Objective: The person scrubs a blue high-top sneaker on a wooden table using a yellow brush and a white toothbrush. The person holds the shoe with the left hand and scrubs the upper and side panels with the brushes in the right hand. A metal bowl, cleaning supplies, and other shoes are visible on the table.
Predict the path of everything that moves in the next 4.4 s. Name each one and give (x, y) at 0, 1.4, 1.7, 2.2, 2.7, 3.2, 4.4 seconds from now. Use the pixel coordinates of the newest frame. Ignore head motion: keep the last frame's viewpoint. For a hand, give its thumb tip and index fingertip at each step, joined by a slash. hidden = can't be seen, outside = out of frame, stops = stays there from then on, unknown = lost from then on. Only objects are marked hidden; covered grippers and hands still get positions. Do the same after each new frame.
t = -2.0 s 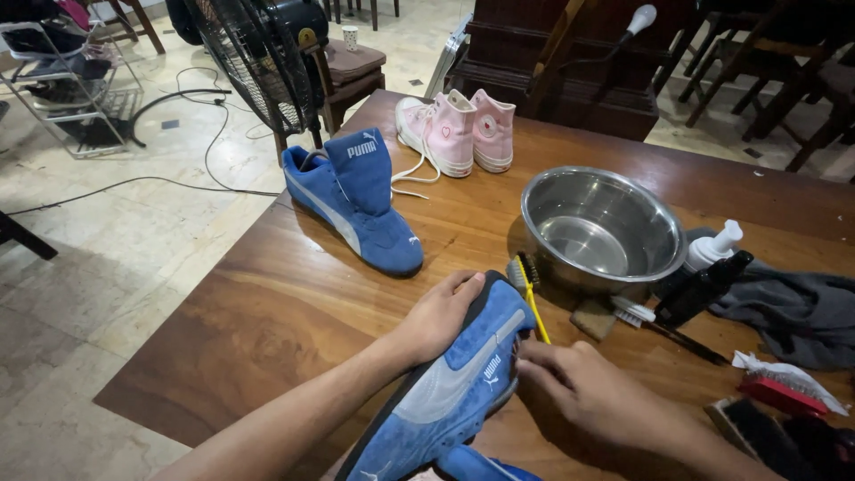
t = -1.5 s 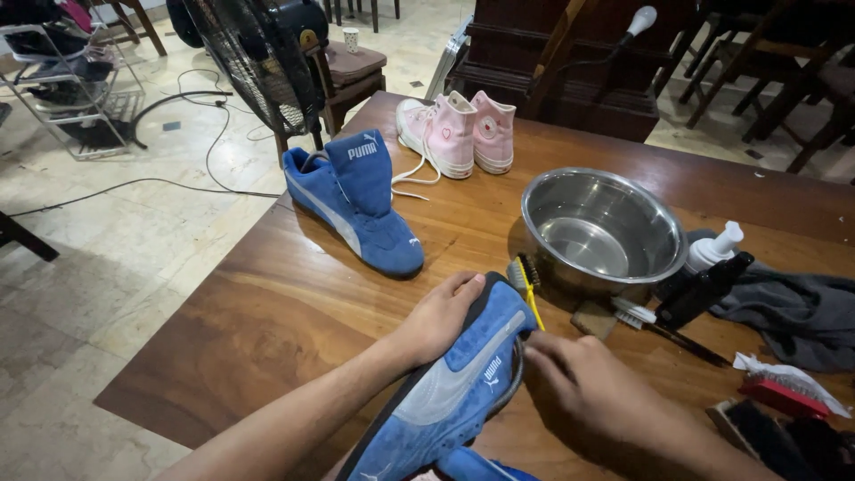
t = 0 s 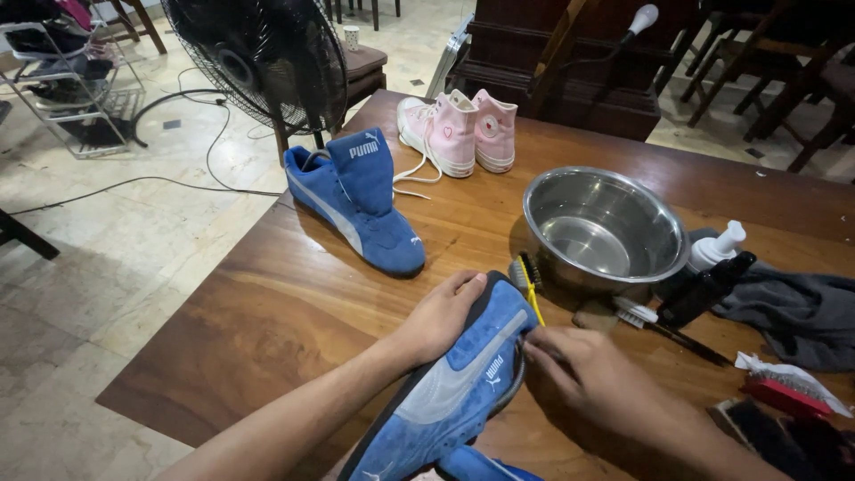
small white toothbrush: (525, 339) hidden hidden (532, 323) (517, 337) hidden hidden
right hand: (525, 351)/(530, 364) (528, 338)/(531, 357) (527, 332)/(541, 361) (528, 331)/(534, 351) (520, 345)/(521, 360) (524, 331)/(529, 360) (522, 345)/(533, 370)

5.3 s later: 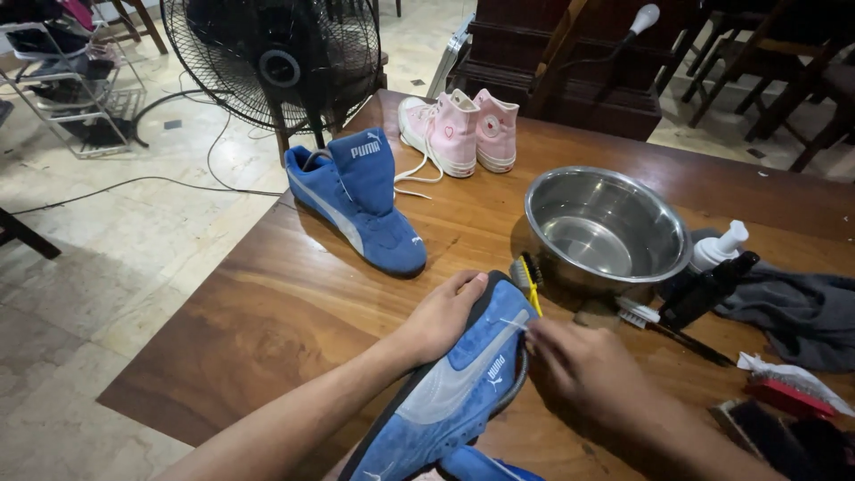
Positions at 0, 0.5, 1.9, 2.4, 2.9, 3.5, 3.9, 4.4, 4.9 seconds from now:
small white toothbrush: (521, 326) (545, 303) hidden (547, 304) (550, 312) (545, 304) (544, 306) (548, 303) (544, 316)
right hand: (524, 342)/(532, 356) (550, 318)/(549, 317) (545, 325)/(532, 322) (548, 320)/(550, 322) (546, 322)/(546, 272) (541, 333)/(513, 289) (544, 340)/(507, 302) (554, 317)/(553, 311) (540, 325)/(531, 314)

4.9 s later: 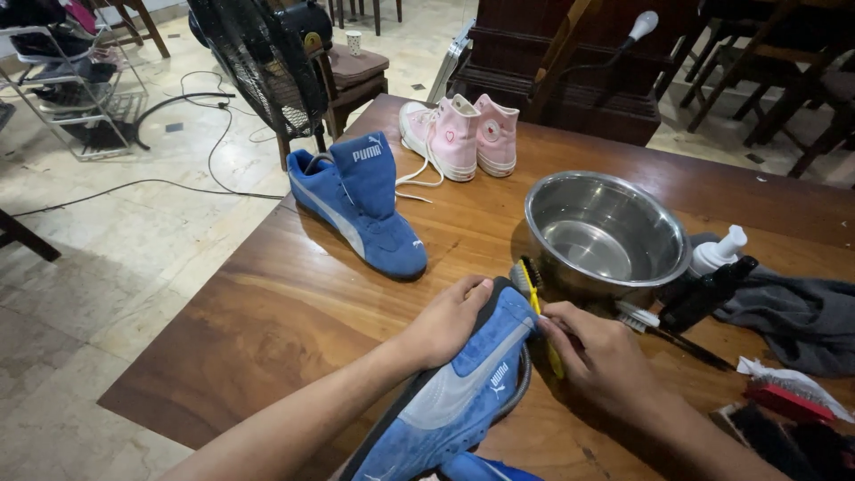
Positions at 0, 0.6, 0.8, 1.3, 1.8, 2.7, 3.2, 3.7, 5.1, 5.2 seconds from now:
small white toothbrush: (545, 318) (547, 308) (537, 322) (537, 324) (546, 343) (529, 369) (539, 366) (540, 372) (543, 350) (562, 336)
right hand: (540, 327)/(531, 317) (551, 317)/(547, 328) (538, 335)/(540, 338) (536, 342)/(543, 348) (554, 359)/(542, 340) (541, 392)/(526, 377) (546, 379)/(537, 369) (546, 385)/(543, 381) (547, 370)/(544, 361) (562, 352)/(564, 350)

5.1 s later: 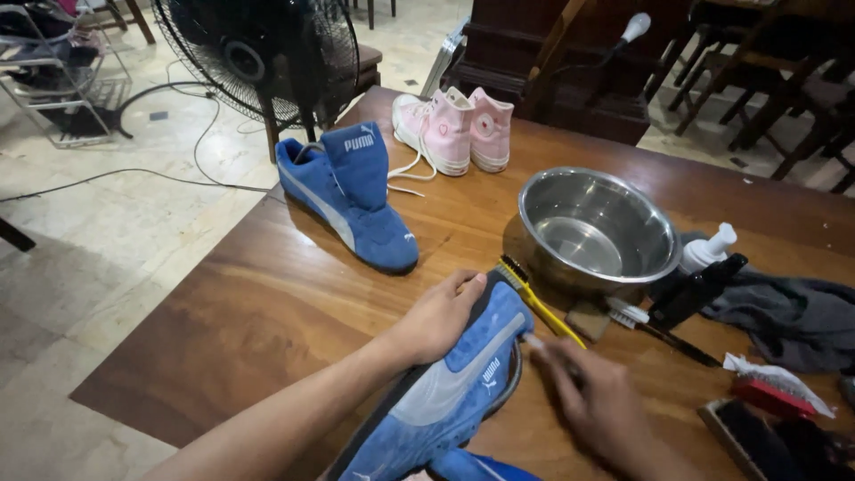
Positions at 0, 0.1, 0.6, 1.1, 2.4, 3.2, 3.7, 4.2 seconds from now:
small white toothbrush: (536, 343) (554, 330) (544, 341) (541, 338) (552, 338) (547, 336) (534, 347) (527, 359)
right hand: (539, 364)/(537, 355) (554, 346)/(556, 344) (548, 360)/(543, 360) (545, 363)/(554, 370) (553, 354)/(553, 349) (551, 354)/(551, 347) (542, 371)/(534, 356) (536, 381)/(530, 362)

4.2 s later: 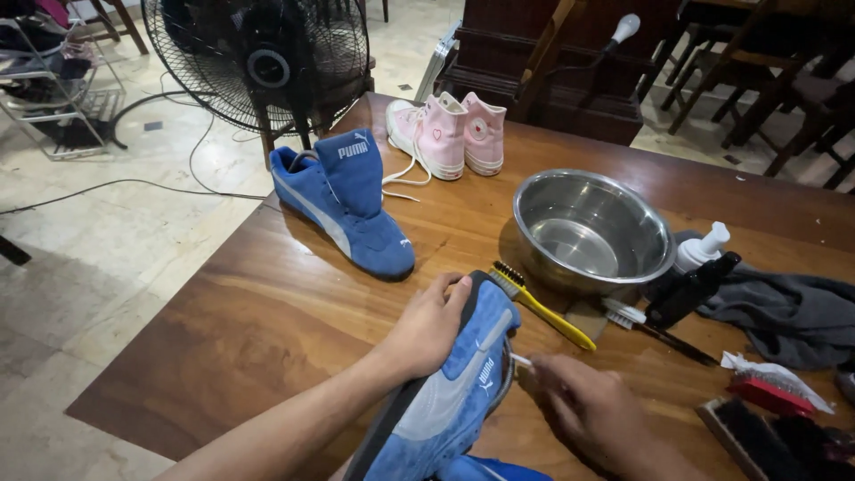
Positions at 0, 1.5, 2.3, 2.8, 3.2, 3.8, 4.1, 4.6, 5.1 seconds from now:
small white toothbrush: (524, 362) (539, 343) (538, 346) (544, 336) (538, 347) (545, 340) (546, 335) (544, 341) (533, 352)
left hand: (465, 275)/(468, 281) (466, 276)/(471, 283) (469, 277)/(469, 282) (467, 277)/(468, 279) (469, 279)/(469, 283) (469, 280)/(474, 281) (475, 282)/(477, 286) stops
right hand: (533, 384)/(526, 365) (545, 361)/(542, 356) (542, 365)/(535, 355) (547, 354)/(549, 349) (547, 365)/(543, 354) (548, 353)/(549, 352) (551, 351)/(549, 345) (549, 358)/(547, 353) (539, 369)/(535, 368)

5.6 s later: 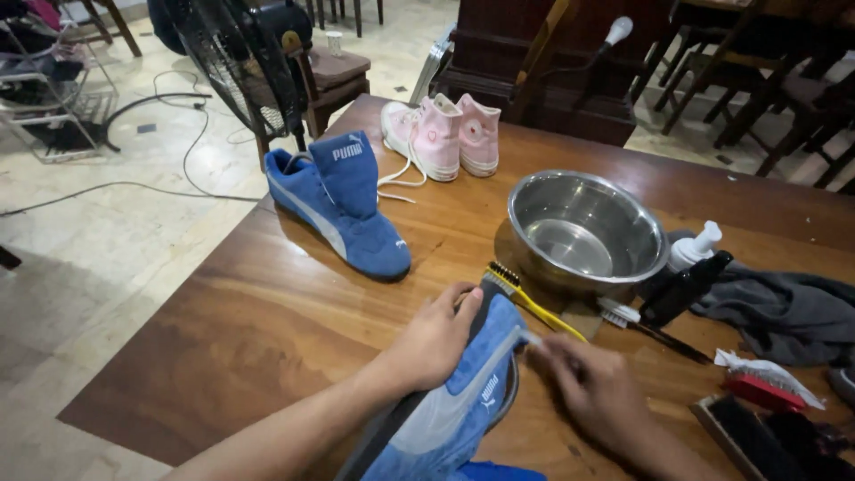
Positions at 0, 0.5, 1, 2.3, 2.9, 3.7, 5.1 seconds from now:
right hand: (539, 357)/(535, 352) (546, 351)/(538, 338) (550, 343)/(546, 338) (542, 359)/(541, 351) (532, 362)/(527, 355) (547, 345)/(544, 343) (543, 355)/(537, 350)

